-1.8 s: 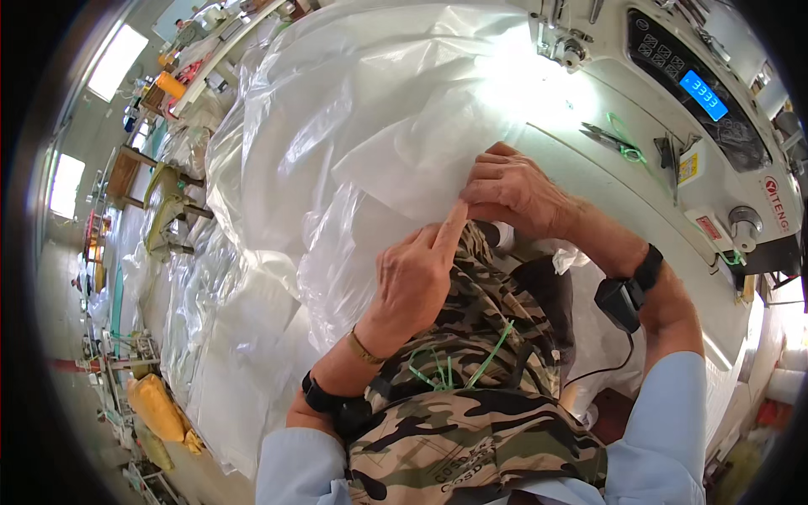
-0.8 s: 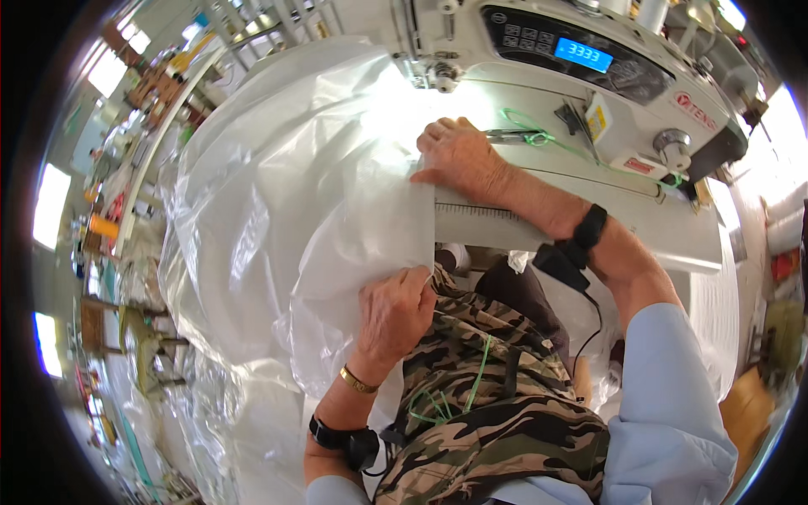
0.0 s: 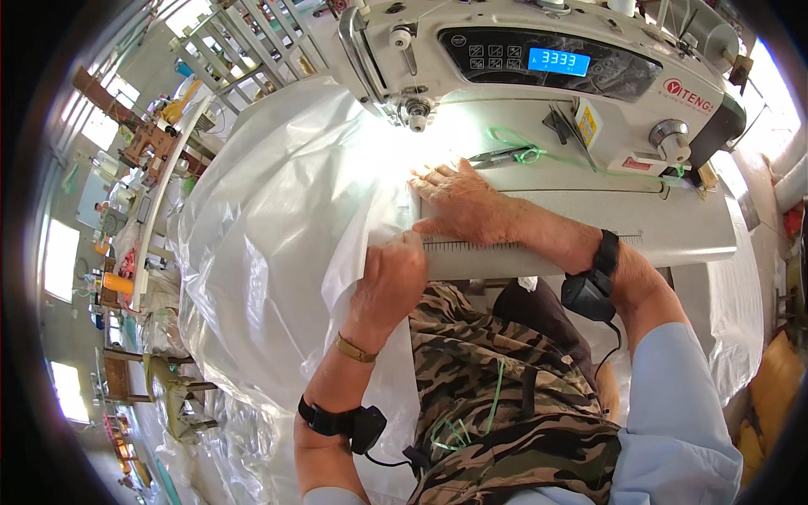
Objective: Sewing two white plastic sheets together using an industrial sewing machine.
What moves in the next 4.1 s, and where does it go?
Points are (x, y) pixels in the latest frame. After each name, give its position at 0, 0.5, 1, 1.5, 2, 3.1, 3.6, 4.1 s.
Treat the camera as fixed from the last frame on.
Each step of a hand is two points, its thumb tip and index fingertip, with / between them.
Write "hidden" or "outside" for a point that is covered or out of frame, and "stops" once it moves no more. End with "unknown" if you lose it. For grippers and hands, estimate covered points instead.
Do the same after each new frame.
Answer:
white woven plastic sheet: (290, 234) (286, 233) (298, 237) (292, 227) (298, 227) (337, 258) (313, 299) (313, 309)
thin translucent plastic sheet: (309, 290) (293, 285) (300, 290) (288, 268) (292, 262) (347, 289) (323, 331) (312, 352)
left hand: (413, 251)/(409, 255) (409, 183)/(405, 190) (409, 217)/(404, 216) (403, 190)/(397, 187) (394, 171)/(389, 179) (292, 201)/(282, 209) (205, 334)/(202, 336) (431, 375)/(425, 369)
right hand: (416, 228)/(415, 177) (425, 195)/(416, 173) (433, 184)/(425, 179) (429, 202)/(425, 190) (432, 202)/(425, 191) (421, 187)/(398, 167) (444, 151)/(431, 148) (400, 350)/(415, 349)

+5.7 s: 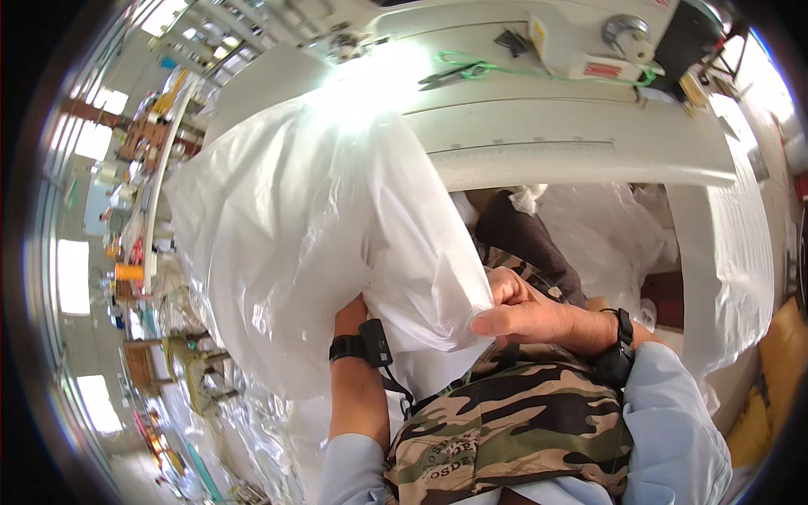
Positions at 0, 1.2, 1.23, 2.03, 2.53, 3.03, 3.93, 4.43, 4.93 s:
white woven plastic sheet: (316, 234) (293, 228) (286, 228) (295, 249) (273, 281) (263, 332) stops
thin translucent plastic sheet: (290, 265) (257, 231) (255, 232) (281, 272) (297, 265) (327, 272) (263, 306) (285, 305) (257, 329)
left hand: (363, 270)/(363, 268) (216, 333)/(220, 331) (212, 335)/(216, 333) (253, 287)/(267, 270) (203, 242)/(206, 219) (359, 305)/(353, 284) (176, 427)/(179, 424) (225, 439)/(202, 437) (194, 419)/(190, 412)
right hand: (472, 326)/(487, 342) (470, 329)/(491, 346) (464, 325)/(484, 340) (427, 282)/(420, 271) (332, 226)/(332, 221) (387, 273)/(381, 265) (399, 117)/(369, 120) (387, 331)/(344, 326) (368, 124)/(335, 114)

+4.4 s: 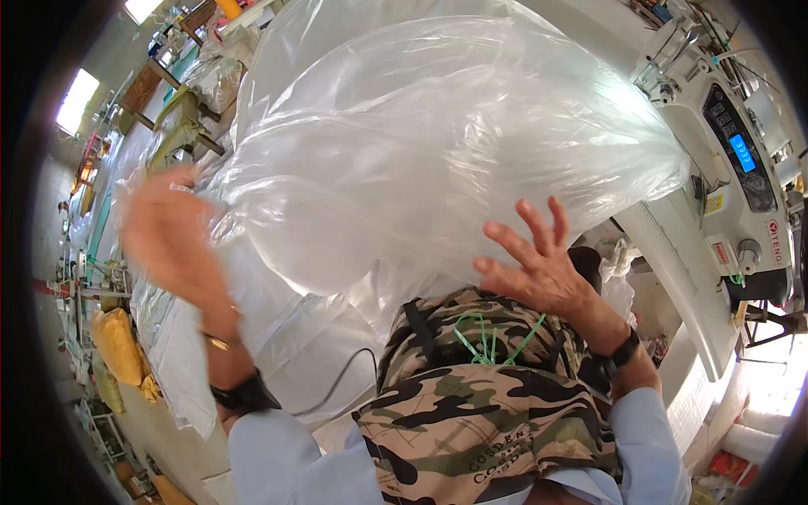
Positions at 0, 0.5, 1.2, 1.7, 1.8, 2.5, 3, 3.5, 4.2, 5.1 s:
white woven plastic sheet: (404, 151) (404, 151) (404, 151) (404, 151) (404, 151) (404, 151) (404, 151) (388, 137) (417, 130) (362, 51)
thin translucent plastic sheet: (417, 158) (417, 148) (408, 177) (377, 151) (363, 164) (320, 261) (406, 244) (458, 298) (469, 245) (397, 196)
left hand: (222, 212)/(197, 182) (181, 161)/(186, 151) (97, 221)/(90, 176) (180, 216)/(182, 202) (149, 246)/(151, 245) (95, 267)/(96, 261) (393, 266)/(398, 245) (406, 301)/(403, 290) (446, 265)/(453, 256) outside
right hand: (500, 262)/(497, 228) (670, 159)/(662, 132) (697, 297)/(753, 211) (603, 88)/(601, 72) (652, 99)/(649, 91) (443, 285)/(435, 277) (477, 169)/(472, 148) (460, 243)/(454, 252) (450, 32)/(405, 21) (426, 84)/(420, 88)

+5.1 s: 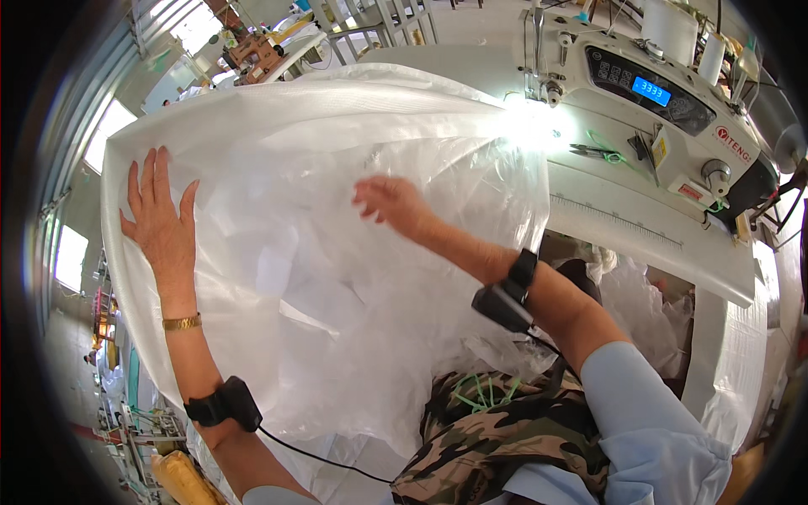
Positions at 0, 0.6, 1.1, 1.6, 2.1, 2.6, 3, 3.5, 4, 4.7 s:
white woven plastic sheet: (303, 189) (257, 92) (358, 188) (433, 188) (383, 216) (387, 206) (391, 196) (403, 198) (411, 194) (442, 188)
thin translucent plastic sheet: (379, 297) (379, 297) (379, 297) (466, 244) (461, 279) (459, 259) (444, 279) (426, 280) (421, 274) (414, 265)
left hand: (193, 181)/(166, 145) (80, 196)/(74, 128) (230, 303)/(221, 287) (484, 343)/(489, 328) (421, 305)/(415, 298) (456, 265)/(448, 252) (417, 252)/(412, 249) (315, 236)/(313, 223) (329, 248)/(329, 226) (382, 143)/(392, 116)
right hand: (363, 196)/(362, 199) (374, 99)/(355, 92) (398, 224)/(372, 223) (355, 225)/(365, 244) (523, 273)/(527, 274) (489, 283)/(486, 284) (500, 275)/(501, 270) (487, 302)/(490, 303) (499, 315)/(501, 318) (489, 318)/(490, 317)

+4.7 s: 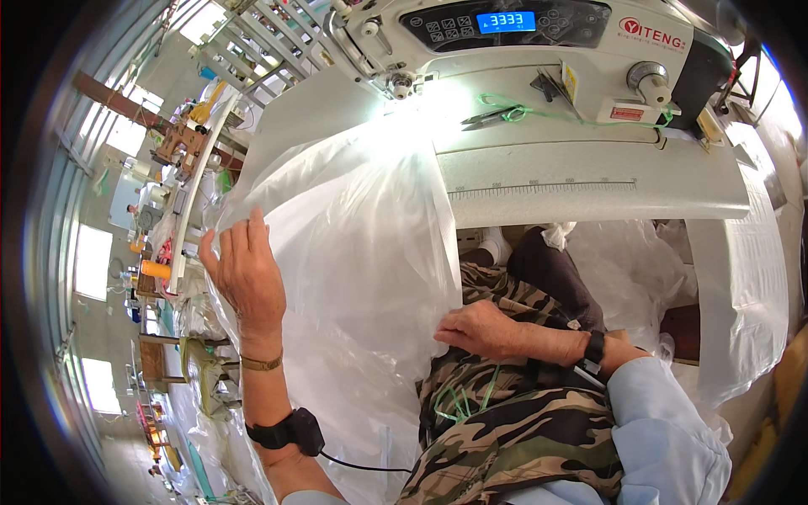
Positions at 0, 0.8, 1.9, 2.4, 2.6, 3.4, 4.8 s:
white woven plastic sheet: (328, 246) (329, 260) (326, 248) (328, 255) (318, 257) (306, 262) (307, 253)
thin translucent plastic sheet: (366, 303) (408, 327) (405, 332) (416, 338) (417, 343) (391, 347) (346, 289)
left hand: (260, 233)/(251, 208) (407, 290)/(404, 294) (392, 274)/(392, 290) (404, 279)/(404, 289) (403, 278)/(404, 289) (403, 273)/(404, 284) (392, 299)/(392, 283)
right hand: (439, 339)/(444, 334) (418, 363)/(436, 348) (408, 331)/(408, 310) (437, 305)/(438, 294) (457, 293)/(461, 285) (412, 331)/(418, 320) (425, 150)/(424, 141)

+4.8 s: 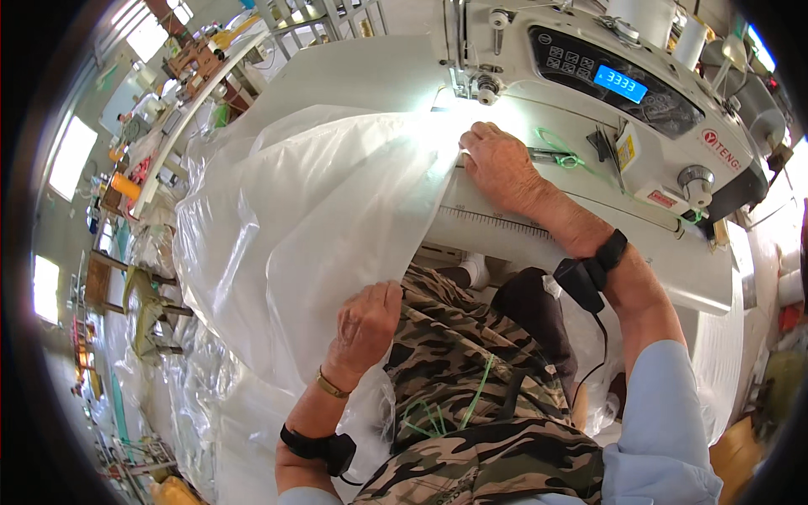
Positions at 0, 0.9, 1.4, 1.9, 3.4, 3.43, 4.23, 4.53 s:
white woven plastic sheet: (309, 227) (300, 247) (303, 253) (315, 251) (313, 243) (313, 244) (332, 254) (328, 253)
thin translucent plastic sheet: (335, 278) (321, 290) (329, 286) (338, 279) (331, 282) (331, 283) (355, 298) (351, 297)
left hand: (386, 304)/(392, 287) (386, 303)/(387, 293) (388, 305)/(389, 291) (396, 316)/(402, 271) (396, 284)/(397, 269) (395, 286)/(396, 269) (458, 302)/(470, 277) (453, 304)/(463, 277)
right hand: (466, 160)/(467, 151) (454, 200)/(442, 196) (464, 162)/(459, 156) (458, 147)/(456, 145) (462, 146)/(460, 146) (461, 145)/(461, 144) (459, 151)/(463, 134) (464, 159)/(476, 135)

